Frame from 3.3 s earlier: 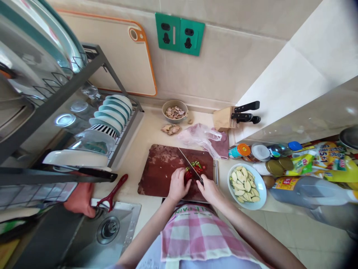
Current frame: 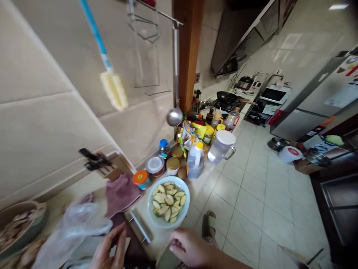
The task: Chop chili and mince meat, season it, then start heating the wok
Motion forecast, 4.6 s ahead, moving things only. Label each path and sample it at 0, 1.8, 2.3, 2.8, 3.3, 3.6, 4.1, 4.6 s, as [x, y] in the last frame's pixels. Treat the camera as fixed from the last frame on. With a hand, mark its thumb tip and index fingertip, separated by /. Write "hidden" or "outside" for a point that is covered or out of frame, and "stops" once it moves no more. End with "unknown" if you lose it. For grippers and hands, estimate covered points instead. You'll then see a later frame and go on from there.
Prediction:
steel cleaver with black handle: hidden hidden [118, 255] [118, 255] [118, 255] [109, 262] [107, 243] [136, 242]
small white bowl with minced garlic: hidden [225, 137] [225, 137] [242, 159] [222, 258] outside outside outside
right hand: [173, 249]/[170, 247] [255, 112]/[254, 116] [240, 135]/[235, 136] [245, 156]/[241, 158] [217, 235]/[207, 244] outside/[128, 261] [124, 253]/[117, 246] [142, 253]/[148, 247]

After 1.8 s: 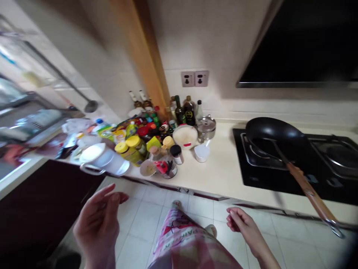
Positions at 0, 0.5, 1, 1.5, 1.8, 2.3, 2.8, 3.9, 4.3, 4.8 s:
steel cleaver with black handle: hidden [64, 145] [64, 145] [64, 145] [62, 144] [71, 140] [66, 148] [51, 144] [39, 137] [38, 136]
bunch of red and green chilies: [61, 145] [61, 145] [61, 145] [61, 145] [61, 145] [61, 145] [61, 145] [52, 141] [36, 136] [34, 138]
small white bowl with minced garlic: [148, 168] [148, 168] [118, 203] [22, 181] [22, 162] [42, 141] stops
right hand: [230, 209]/[226, 213] [149, 187]/[156, 183] [116, 205]/[120, 202] [29, 175]/[35, 173] [50, 152]/[58, 149] [60, 146]/[66, 143] [56, 151]/[63, 154] [42, 146]/[46, 150] [27, 140]/[31, 140] [26, 140]/[31, 140]

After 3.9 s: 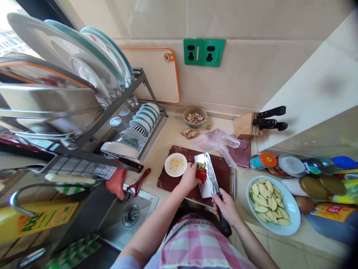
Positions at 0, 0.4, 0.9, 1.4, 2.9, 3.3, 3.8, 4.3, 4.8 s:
steel cleaver with black handle: [208, 182] [188, 168] [188, 167] [191, 167] [213, 194] [206, 181] [209, 183] stops
bunch of red and green chilies: [201, 173] [178, 163] [175, 167] [176, 166] [176, 166] [176, 166] [171, 145] [171, 141] [170, 137]
small white bowl with minced garlic: [176, 164] [176, 164] [176, 164] [176, 164] [176, 164] [176, 165] [170, 145] [170, 140] [170, 135]
left hand: [201, 183]/[198, 163] [173, 171]/[174, 155] [177, 167]/[178, 166] [173, 166]/[174, 162] [192, 177]/[198, 174] [169, 167]/[171, 161] [164, 150]/[165, 147] unknown
right hand: [212, 193]/[214, 198] [190, 183]/[189, 179] [189, 182]/[188, 178] [196, 183]/[194, 179] [222, 209]/[223, 213] [215, 196]/[213, 192] [224, 196]/[221, 188] [220, 143]/[219, 147] [227, 183]/[228, 180]

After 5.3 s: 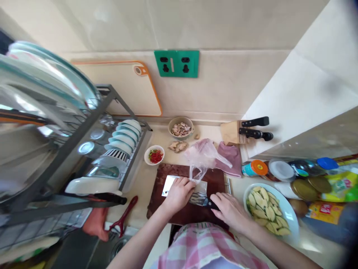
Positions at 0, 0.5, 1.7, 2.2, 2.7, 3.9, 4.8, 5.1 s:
steel cleaver with black handle: [193, 193] [161, 169] [198, 189] stops
translucent plastic bag: [204, 155] [204, 155] [202, 150] [199, 144] [202, 150] [205, 160] [159, 238] outside
large chunk of raw pork: [201, 152] [201, 152] [201, 148] [198, 149] [202, 152] [203, 159] [161, 210] [140, 235]
left hand: [193, 189]/[195, 186] [153, 152]/[155, 153] [194, 153]/[192, 143] [200, 155]/[199, 142] [196, 155]/[196, 148] [202, 164]/[205, 161] unknown
right hand: [215, 207]/[213, 204] [174, 178]/[173, 174] unknown

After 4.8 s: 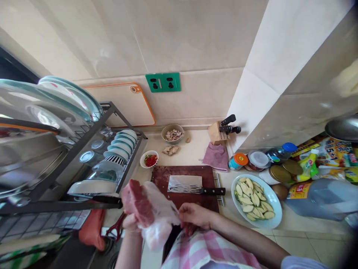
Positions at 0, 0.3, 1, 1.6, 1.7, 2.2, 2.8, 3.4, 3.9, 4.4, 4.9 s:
steel cleaver with black handle: [190, 186] [191, 185] [218, 193] [210, 187] [208, 190] [206, 188] [202, 186] [202, 186] [196, 174] [200, 186] [201, 171]
translucent plastic bag: [151, 222] [128, 260] [185, 198] [178, 189] [178, 190] [180, 189] [179, 189] [179, 191] [179, 192] [176, 200] [181, 194]
large chunk of raw pork: [155, 199] [135, 225] [200, 186] [194, 183] [193, 184] [191, 183] [191, 182] [191, 183] [190, 186] [182, 186] [178, 191]
right hand: [180, 217]/[182, 212] [210, 194]/[207, 189] [230, 215]/[232, 221] [229, 216]/[228, 218] [227, 216]/[227, 220] [221, 211]/[222, 213] [215, 207]/[216, 208] [211, 204]/[214, 206] [205, 197]/[209, 199] [211, 206]/[214, 207] [197, 202]/[202, 194]

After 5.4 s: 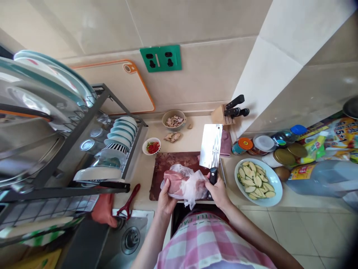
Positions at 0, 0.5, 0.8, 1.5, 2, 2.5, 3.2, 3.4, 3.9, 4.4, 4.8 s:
steel cleaver with black handle: [211, 149] [209, 168] [221, 171] [220, 179] [221, 178] [221, 179] [215, 171] [207, 172] [204, 166] [202, 164] [201, 162]
translucent plastic bag: [187, 185] [176, 193] [163, 192] [156, 175] stops
large chunk of raw pork: [175, 182] [169, 188] [167, 188] [166, 172] stops
small piece of raw pork: [205, 161] [205, 161] [205, 161] [202, 164] [196, 170] [201, 164] [198, 167] stops
left hand: [170, 179]/[173, 177] [168, 183]/[168, 179] [170, 187]/[172, 182] [200, 161]/[202, 157] [195, 167]/[195, 164] [195, 165]/[194, 158] [201, 169]/[202, 168] stops
right hand: [205, 180]/[207, 179] [213, 194]/[216, 195] [228, 196]/[231, 199] [239, 203]/[237, 204] [242, 201]/[239, 201] [238, 203]/[234, 199] [227, 191]/[223, 182] [225, 194]/[219, 183] [219, 183]/[215, 177] unknown

